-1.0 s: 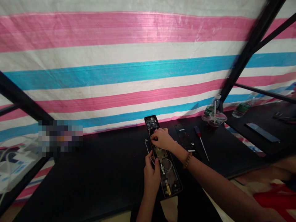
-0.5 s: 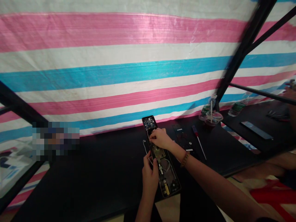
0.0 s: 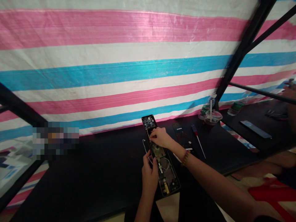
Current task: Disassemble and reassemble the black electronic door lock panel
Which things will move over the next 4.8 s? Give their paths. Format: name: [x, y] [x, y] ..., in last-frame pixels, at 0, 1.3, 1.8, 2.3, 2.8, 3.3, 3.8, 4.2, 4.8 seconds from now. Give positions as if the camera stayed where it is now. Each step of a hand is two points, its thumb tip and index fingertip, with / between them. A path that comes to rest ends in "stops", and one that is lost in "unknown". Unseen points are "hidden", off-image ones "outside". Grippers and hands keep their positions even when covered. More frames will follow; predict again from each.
thin white wire: [146, 152] [146, 152] [146, 152] [146, 153] [146, 152] [146, 152] [146, 151] [146, 152] [150, 144]
right hand: [151, 139]/[150, 141] [151, 140]/[150, 141] [151, 140]/[151, 142] [152, 142]/[152, 142] [150, 140]/[151, 139] [150, 140]/[148, 138] [149, 135]/[146, 131] [149, 138]/[146, 134] [147, 132]/[144, 128]

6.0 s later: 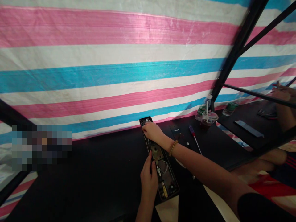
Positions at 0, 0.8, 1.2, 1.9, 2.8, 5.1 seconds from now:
black lock cover plate: [181, 139] [181, 139] [181, 139] [181, 139] [186, 147] [168, 160]
thick white connector cable: hidden [178, 152] [178, 152] [178, 152] [178, 152] [146, 149]
left hand: [153, 162]/[151, 152] [151, 162]/[146, 154] [128, 163]/[127, 160] [130, 162]/[129, 162] [139, 173]/[138, 173] [159, 137]/[161, 134]
right hand: [145, 131]/[144, 133] [153, 130]/[150, 128] [199, 152]/[195, 151] [186, 143]/[183, 141] [198, 172]/[195, 174] [196, 216]/[191, 218]

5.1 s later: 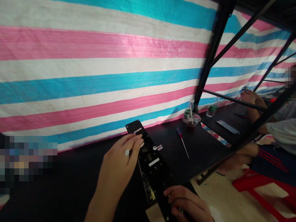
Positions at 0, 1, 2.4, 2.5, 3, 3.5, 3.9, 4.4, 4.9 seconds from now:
screwdriver with red and purple handle: [183, 142] [183, 142] [183, 142] [183, 142] [183, 142] [176, 143] [182, 139] [176, 135] [165, 119]
black lock cover plate: [152, 162] [144, 157] [145, 158] stops
thick white connector cable: [128, 152] [150, 167] stops
left hand: [140, 141]/[144, 138] [152, 187]/[139, 168] [130, 176]/[130, 176] [129, 176]/[130, 176] [117, 176]/[115, 174] [122, 175]/[123, 175] [119, 166]/[120, 167] [118, 169]/[119, 173] [133, 168]/[131, 172]
right hand: [174, 209]/[169, 211] [154, 187]/[150, 187] [153, 195]/[156, 179] [162, 186]/[163, 170] [182, 144]/[183, 146] [178, 147]/[179, 149] [183, 144]/[184, 146] [181, 155]/[177, 156] [169, 157]/[163, 163]

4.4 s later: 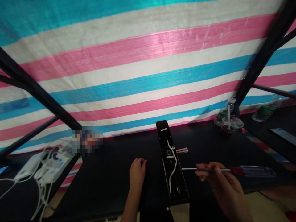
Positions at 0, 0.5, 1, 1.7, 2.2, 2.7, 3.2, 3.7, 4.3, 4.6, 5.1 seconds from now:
screwdriver with red and purple handle: [229, 170] [218, 166] [205, 157] [206, 161] [217, 166] [183, 109] [175, 112] [165, 106] [170, 107] [168, 109] [165, 110]
left hand: [146, 160]/[146, 164] [161, 168]/[158, 169] [160, 160]/[158, 163] [156, 157]/[156, 160] [161, 150]/[162, 150] [167, 152]/[165, 144] [168, 155]/[166, 146] stops
right hand: [215, 168]/[209, 167] [200, 169]/[191, 171] [196, 167]/[189, 164] [196, 173]/[188, 170] [199, 172]/[193, 164] [175, 113]/[171, 117] [171, 115]/[168, 118] [164, 113]/[163, 114] stops

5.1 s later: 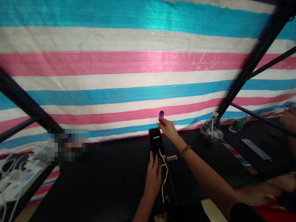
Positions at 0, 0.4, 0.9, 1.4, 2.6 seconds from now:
screwdriver with red and purple handle: [161, 121] [165, 120] [166, 119] [171, 121] [198, 172]
left hand: [159, 166]/[157, 154] [159, 166]/[158, 154] [160, 166]/[158, 155] [151, 170]/[147, 159] [157, 168]/[155, 167]
right hand: [158, 124]/[159, 124] [159, 123]/[161, 125] [160, 123]/[161, 124] [164, 122]/[164, 125] [185, 170]/[181, 169]

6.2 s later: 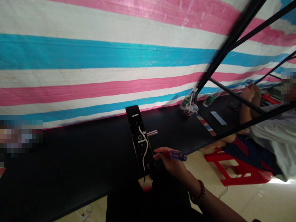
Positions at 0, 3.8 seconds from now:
screwdriver with red and purple handle: [168, 154] [173, 135]
right hand: [158, 154]/[155, 153] [172, 137]/[173, 139]

